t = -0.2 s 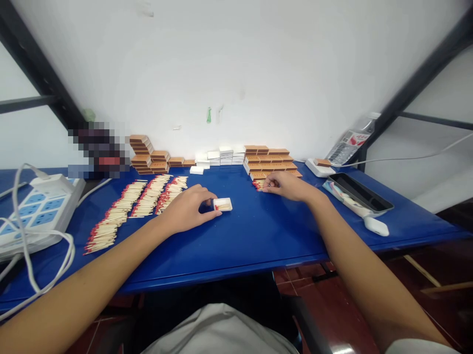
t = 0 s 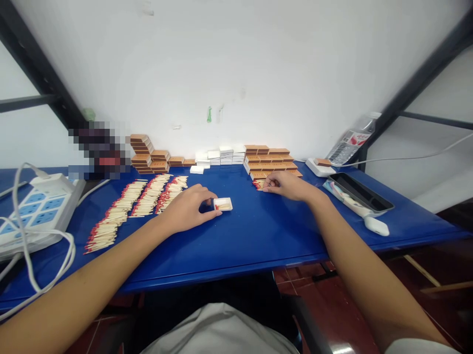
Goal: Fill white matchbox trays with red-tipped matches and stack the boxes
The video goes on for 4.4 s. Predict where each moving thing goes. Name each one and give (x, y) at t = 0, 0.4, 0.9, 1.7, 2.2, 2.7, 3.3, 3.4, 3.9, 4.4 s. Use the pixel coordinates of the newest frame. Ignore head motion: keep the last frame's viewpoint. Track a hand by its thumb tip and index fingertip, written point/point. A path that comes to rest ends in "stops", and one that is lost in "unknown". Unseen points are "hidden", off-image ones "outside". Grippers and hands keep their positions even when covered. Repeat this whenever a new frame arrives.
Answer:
red-tipped match: (262, 190) (255, 189) (226, 203) hidden hidden hidden hidden hidden hidden hidden
red-tipped match: hidden hidden hidden hidden hidden (263, 190) (226, 204) (226, 206) hidden hidden
right hand: (263, 189)/(267, 192) (256, 189)/(260, 192) (229, 203)/(231, 204) (266, 188)/(266, 190) (266, 190)/(268, 192) (264, 191)/(269, 193) (232, 203)/(234, 205) (228, 205)/(231, 207) (265, 185)/(267, 189) (267, 189)/(269, 192)

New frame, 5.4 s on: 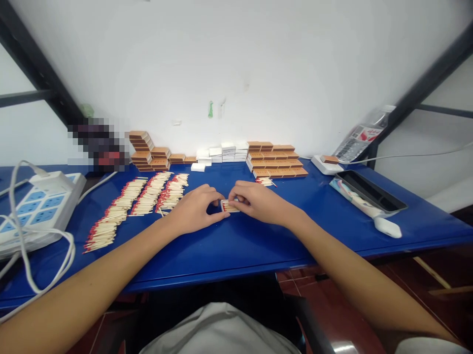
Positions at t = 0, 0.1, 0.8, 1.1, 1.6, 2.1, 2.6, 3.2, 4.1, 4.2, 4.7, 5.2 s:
red-tipped match: hidden hidden hidden (266, 187) (228, 200) hidden hidden hidden hidden hidden hidden hidden
red-tipped match: hidden hidden hidden hidden hidden hidden hidden (266, 188) (263, 189) (264, 189) (263, 191) (229, 201)
right hand: (234, 201)/(234, 204) (239, 195)/(239, 198) (270, 185)/(271, 188) (268, 186)/(271, 190) (234, 197)/(235, 201) (239, 193)/(240, 196) (272, 184)/(272, 186) (268, 188)/(271, 189) (268, 189)/(269, 191) (267, 189)/(269, 192) (265, 194)/(268, 195) (236, 201)/(236, 202)

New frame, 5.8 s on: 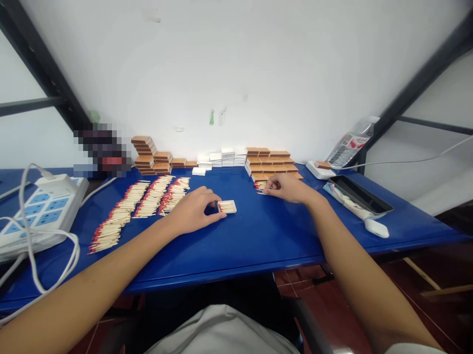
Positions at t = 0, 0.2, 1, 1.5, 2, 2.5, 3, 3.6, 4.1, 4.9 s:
red-tipped match: (263, 194) (263, 194) (230, 205) hidden hidden hidden hidden hidden hidden hidden
red-tipped match: hidden hidden hidden hidden hidden (262, 190) (262, 190) (236, 200) hidden hidden
right hand: (265, 191)/(269, 194) (264, 191)/(268, 193) (233, 204)/(237, 207) (247, 192)/(251, 195) (265, 190)/(267, 192) (264, 189)/(265, 190) (264, 189)/(266, 192) (237, 199)/(240, 201) (255, 186)/(258, 189) (264, 188)/(268, 192)

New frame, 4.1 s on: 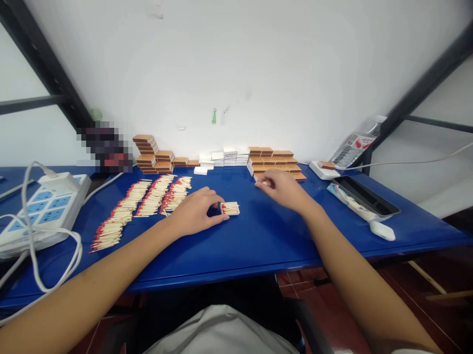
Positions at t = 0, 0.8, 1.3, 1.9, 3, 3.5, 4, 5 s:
red-tipped match: hidden (265, 190) (263, 191) (230, 205) hidden hidden hidden hidden
red-tipped match: hidden hidden hidden hidden (263, 188) (235, 199) (231, 205) hidden
right hand: (257, 186)/(260, 189) (266, 188)/(270, 192) (262, 190)/(267, 194) (231, 204)/(234, 206) (267, 188)/(269, 191) (240, 199)/(240, 201) (235, 204)/(236, 206) (236, 207)/(238, 207)

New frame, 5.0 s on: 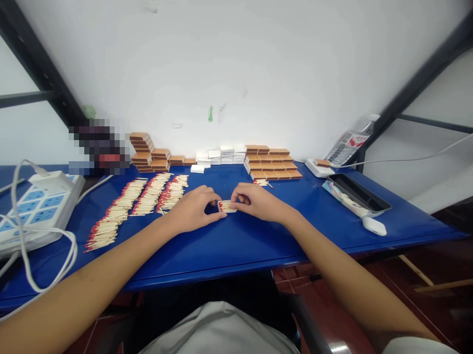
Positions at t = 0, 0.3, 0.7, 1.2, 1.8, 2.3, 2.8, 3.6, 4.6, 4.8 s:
red-tipped match: hidden hidden hidden hidden (260, 185) (252, 190) (229, 202) hidden hidden hidden
right hand: (233, 205)/(234, 205) (226, 209)/(225, 207) (227, 209)/(219, 211) (230, 209)/(220, 213) (266, 185)/(265, 187) (255, 189)/(256, 192) (234, 203)/(233, 205) (242, 193)/(242, 196) (265, 185)/(266, 188) (260, 186)/(263, 189)

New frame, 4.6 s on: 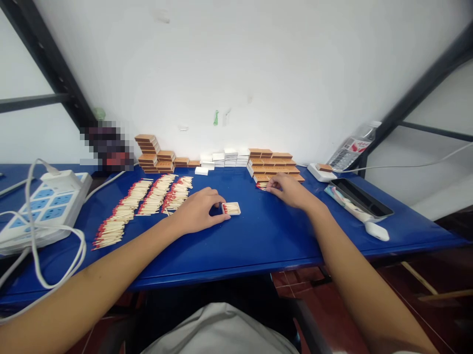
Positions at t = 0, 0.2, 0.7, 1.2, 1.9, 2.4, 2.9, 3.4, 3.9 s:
red-tipped match: (265, 189) (263, 189) (260, 196) (255, 194) (233, 206) (233, 207) (230, 208) hidden hidden
right hand: (268, 188)/(269, 191) (264, 189)/(267, 192) (263, 195)/(266, 198) (258, 194)/(261, 197) (239, 209)/(240, 210) (238, 208)/(240, 209) (232, 211)/(233, 211) (236, 211)/(232, 214) (258, 188)/(259, 191)

